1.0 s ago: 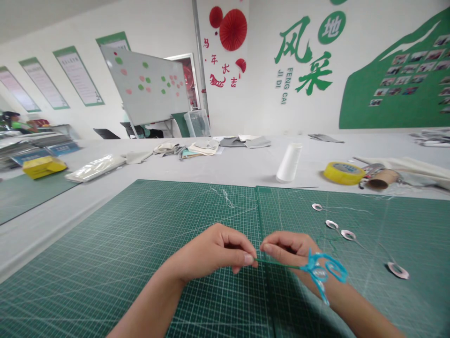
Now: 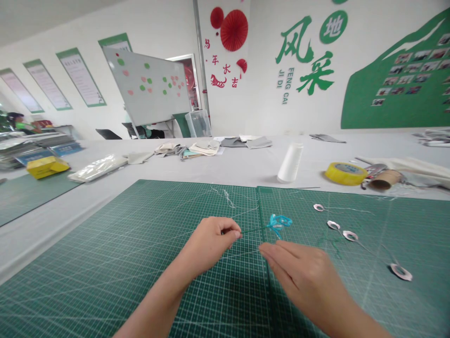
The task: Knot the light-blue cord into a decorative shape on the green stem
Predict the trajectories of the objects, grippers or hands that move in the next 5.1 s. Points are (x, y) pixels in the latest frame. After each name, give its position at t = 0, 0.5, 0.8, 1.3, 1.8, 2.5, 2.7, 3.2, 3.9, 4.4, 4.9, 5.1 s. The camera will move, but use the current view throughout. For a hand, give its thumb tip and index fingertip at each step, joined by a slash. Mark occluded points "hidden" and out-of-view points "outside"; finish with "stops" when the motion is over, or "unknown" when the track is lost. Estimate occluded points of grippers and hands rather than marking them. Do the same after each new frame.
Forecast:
green stem with light-blue cord bow: (272, 225) (289, 224) (312, 276) (291, 284) (270, 219) (301, 250) (315, 302) (283, 272) (272, 217) (286, 223) (317, 308) (308, 302)
left hand: (239, 233)/(240, 243) (248, 237)/(251, 244) (252, 265)/(259, 273) (247, 266)/(249, 279) (238, 229)/(238, 239) (250, 253)/(253, 261) (251, 278)/(258, 289) (242, 260)/(243, 272) (237, 226)/(240, 235) (245, 233)/(246, 241) (255, 279)/(262, 290) (254, 278)/(258, 289)
right hand: (266, 252)/(258, 259) (264, 251)/(257, 260) (262, 248)/(261, 260) (269, 246)/(267, 258) (268, 255)/(262, 263) (267, 240)/(268, 253) (265, 245)/(268, 257) (272, 246)/(271, 257) (265, 249)/(259, 256) (264, 246)/(258, 255) (265, 250)/(266, 261) (270, 248)/(273, 262)

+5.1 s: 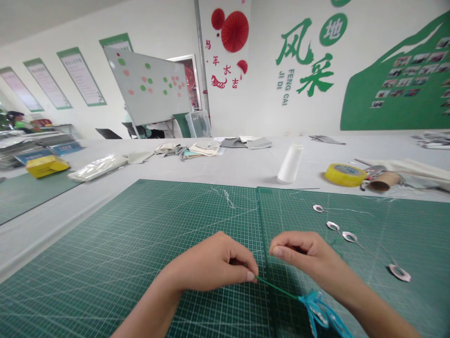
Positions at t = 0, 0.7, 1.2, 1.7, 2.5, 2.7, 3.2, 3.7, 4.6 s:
green stem with light-blue cord bow: (307, 301) (273, 213) (303, 251) (300, 292) (272, 214) (281, 216) (319, 309) (265, 252) (293, 233)
left hand: (254, 277)/(259, 288) (239, 226)/(241, 235) (252, 251)/(257, 260) (250, 272)/(255, 284) (240, 227)/(241, 237) (244, 231)/(246, 239) (257, 280)/(265, 290) (244, 250)/(244, 263) (249, 243)/(253, 251)
right hand: (270, 248)/(273, 262) (269, 250)/(262, 256) (266, 243)/(263, 254) (269, 247)/(271, 260) (268, 252)/(261, 258) (266, 245)/(263, 255) (267, 252)/(270, 264) (275, 247)/(271, 257) (268, 241)/(267, 253)

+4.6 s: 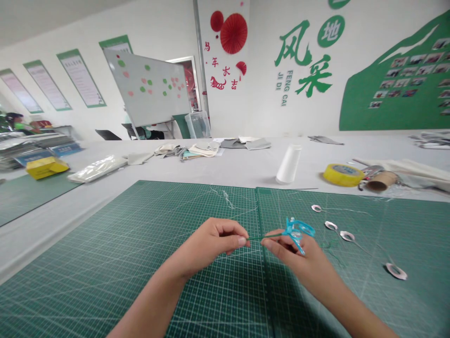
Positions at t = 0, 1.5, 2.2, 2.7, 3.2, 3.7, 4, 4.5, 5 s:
green stem with light-blue cord bow: (289, 232) (268, 220) (270, 218) (270, 219) (273, 219) (274, 221) (273, 221) (268, 217) (280, 224)
left hand: (247, 242)/(250, 250) (237, 229)/(239, 237) (237, 229)/(240, 236) (238, 229)/(240, 236) (243, 231)/(244, 237) (244, 231)/(243, 243) (243, 231)/(242, 245) (240, 226)/(237, 240) (246, 234)/(245, 245)
right hand: (266, 240)/(264, 252) (269, 244)/(261, 250) (267, 245)/(260, 250) (267, 245)/(262, 253) (267, 245)/(261, 254) (267, 246)/(258, 251) (266, 246)/(257, 253) (265, 249)/(257, 254) (261, 244)/(257, 251)

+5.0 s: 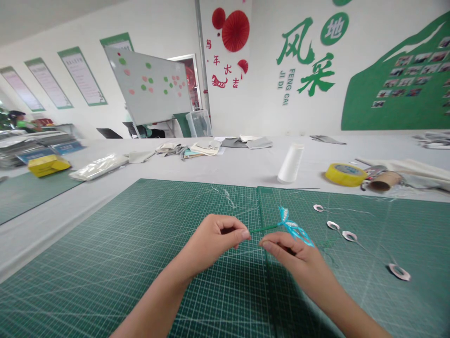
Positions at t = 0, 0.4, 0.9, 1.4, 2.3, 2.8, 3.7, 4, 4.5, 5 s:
green stem with light-blue cord bow: (284, 223) (308, 273) (301, 290) (274, 237) (273, 217) (306, 269) (270, 228) (273, 218) (305, 271) (293, 289)
left hand: (249, 233)/(248, 245) (259, 263)/(260, 273) (254, 273)/(256, 285) (242, 244)/(241, 259) (246, 228)/(247, 238) (257, 262)/(264, 270) (243, 234)/(243, 246) (247, 230)/(246, 241) (257, 263)/(264, 272) (251, 272)/(255, 283)
right hand: (264, 243)/(259, 250) (266, 244)/(264, 253) (270, 248)/(277, 259) (269, 249)/(266, 254) (262, 245)/(261, 256) (264, 244)/(264, 254) (269, 252)/(261, 256) (266, 247)/(261, 256) (263, 248)/(261, 258) (267, 246)/(270, 258)

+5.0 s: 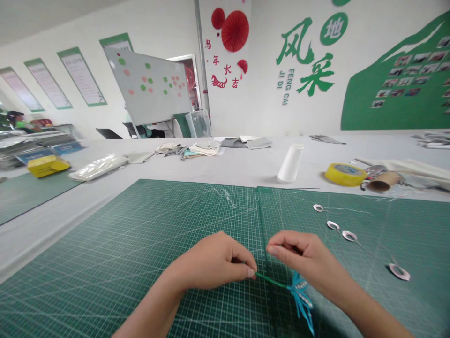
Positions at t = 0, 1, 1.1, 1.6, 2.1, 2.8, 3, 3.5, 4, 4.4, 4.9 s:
green stem with light-blue cord bow: (293, 289) (271, 222) (272, 221) (294, 244) (301, 298) (270, 232) (269, 224) (273, 219) (277, 222) (301, 268) (292, 285)
left hand: (252, 273)/(255, 283) (242, 229)/(244, 239) (243, 229)/(245, 239) (254, 247)/(257, 258) (256, 278)/(260, 289) (243, 238)/(241, 251) (242, 232)/(240, 244) (246, 230)/(245, 242) (248, 233)/(250, 245) (256, 262)/(261, 276) (249, 272)/(255, 288)
right hand: (267, 246)/(270, 258) (264, 250)/(259, 257) (263, 248)/(260, 257) (262, 245)/(261, 254) (266, 253)/(272, 266) (266, 252)/(260, 259) (266, 253)/(259, 261) (265, 247)/(264, 259) (263, 243)/(262, 253) (263, 246)/(264, 256) (269, 247)/(272, 257)

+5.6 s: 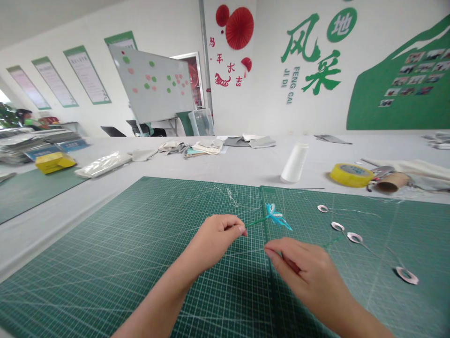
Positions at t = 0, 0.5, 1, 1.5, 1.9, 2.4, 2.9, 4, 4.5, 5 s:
green stem with light-blue cord bow: (271, 216) (281, 219) (310, 298) (267, 248) (274, 228) (274, 226) (274, 225) (281, 225) stops
left hand: (243, 229)/(246, 241) (250, 231)/(258, 238) (259, 278)/(271, 292) (248, 247)/(252, 260) (245, 234)/(248, 246) (245, 232)/(250, 243) (246, 232)/(248, 244) (247, 234)/(253, 245) stops
right hand: (270, 253)/(265, 259) (269, 243)/(267, 253) (271, 254)/(273, 264) (277, 245)/(272, 254) (273, 249)/(265, 257) stops

